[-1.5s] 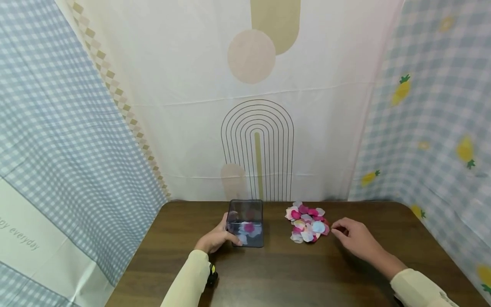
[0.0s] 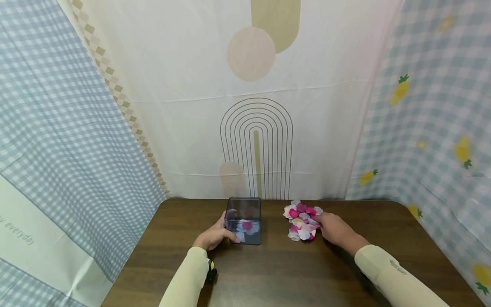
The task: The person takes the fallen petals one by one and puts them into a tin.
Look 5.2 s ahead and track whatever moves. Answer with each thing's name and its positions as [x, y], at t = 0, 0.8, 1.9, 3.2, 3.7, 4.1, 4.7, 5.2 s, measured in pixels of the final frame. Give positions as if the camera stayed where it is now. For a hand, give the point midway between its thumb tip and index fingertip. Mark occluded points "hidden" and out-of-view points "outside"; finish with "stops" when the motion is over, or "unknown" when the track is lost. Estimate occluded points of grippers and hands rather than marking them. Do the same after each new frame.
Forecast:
pale pink petal: [315, 223] [314, 224] [296, 223] [273, 219] [237, 204] stops
right hand: [317, 223] [320, 223] [295, 218] [275, 220] [241, 204] stops

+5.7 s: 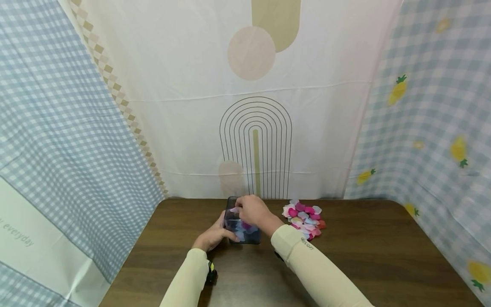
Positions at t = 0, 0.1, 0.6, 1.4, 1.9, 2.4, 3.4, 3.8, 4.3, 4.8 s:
right hand: [237, 209] [237, 209] [237, 209] [239, 207] [238, 206] [238, 206] [239, 201] [262, 198] [302, 215] [304, 220]

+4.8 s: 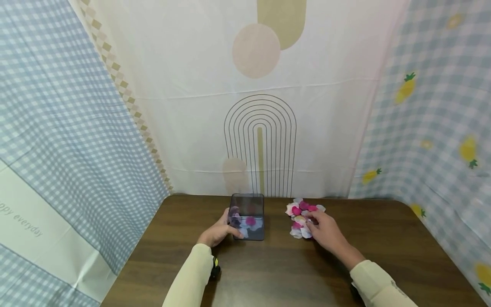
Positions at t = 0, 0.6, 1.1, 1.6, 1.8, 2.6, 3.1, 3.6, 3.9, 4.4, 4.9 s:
white petal: hidden hidden [306, 213] [306, 212] [306, 212] [307, 213] [306, 212] [286, 206] [266, 201] [259, 205] [258, 205]
right hand: [307, 219] [306, 225] [307, 228] [308, 227] [309, 225] [310, 218] [309, 215] [287, 206] [268, 202] [260, 206] [258, 204]

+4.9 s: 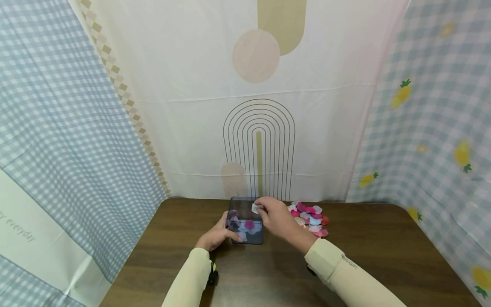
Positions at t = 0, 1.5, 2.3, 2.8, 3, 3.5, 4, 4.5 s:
white petal: [256, 208] [244, 210] [242, 215] [242, 215] [242, 216] [247, 221] stops
right hand: [256, 208] [246, 208] [245, 208] [245, 207] [245, 207] [244, 202] [290, 196] [324, 212]

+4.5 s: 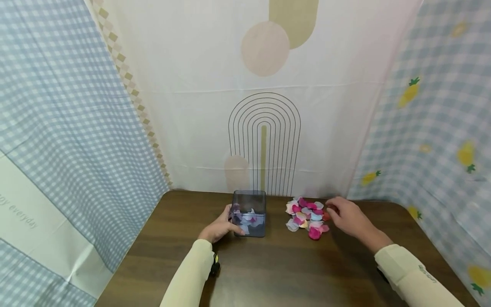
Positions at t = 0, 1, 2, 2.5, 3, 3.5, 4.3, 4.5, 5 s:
right hand: [327, 208] [317, 230] [322, 227] [324, 224] [318, 224] [321, 228] [319, 228] [319, 226] [319, 223]

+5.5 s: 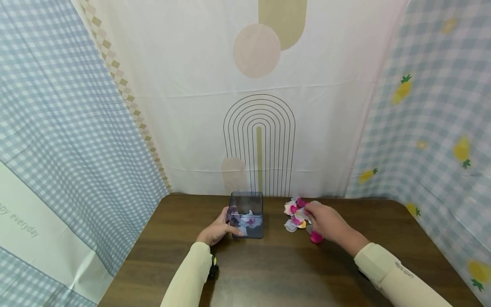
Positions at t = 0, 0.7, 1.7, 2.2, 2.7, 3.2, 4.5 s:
pink and white petal: [303, 214] [293, 208] [260, 195] [248, 197] [245, 199] [240, 207] [242, 225]
right hand: [306, 215] [295, 211] [264, 195] [252, 197] [248, 201] [247, 207] [242, 202]

